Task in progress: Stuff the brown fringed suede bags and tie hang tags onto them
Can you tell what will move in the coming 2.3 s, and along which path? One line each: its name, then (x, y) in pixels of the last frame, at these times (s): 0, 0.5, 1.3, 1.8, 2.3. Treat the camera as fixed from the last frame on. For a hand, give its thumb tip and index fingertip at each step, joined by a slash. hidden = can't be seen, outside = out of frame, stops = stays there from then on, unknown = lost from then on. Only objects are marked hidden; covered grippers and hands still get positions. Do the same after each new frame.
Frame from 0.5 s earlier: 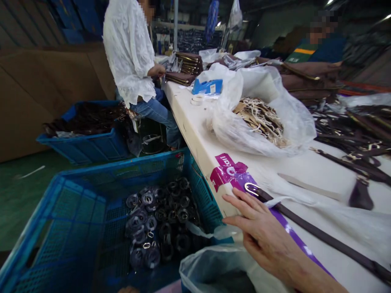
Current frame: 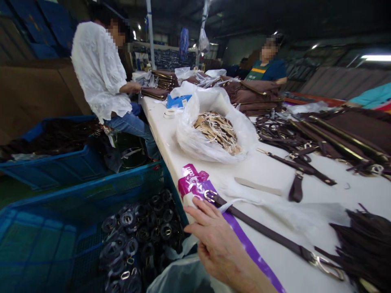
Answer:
blue plastic crate of coiled straps: hidden (77, 278) (92, 268) (91, 263) (90, 261)
right hand: (204, 247)/(183, 236) (202, 242)/(188, 239) (203, 244)/(190, 243) stops

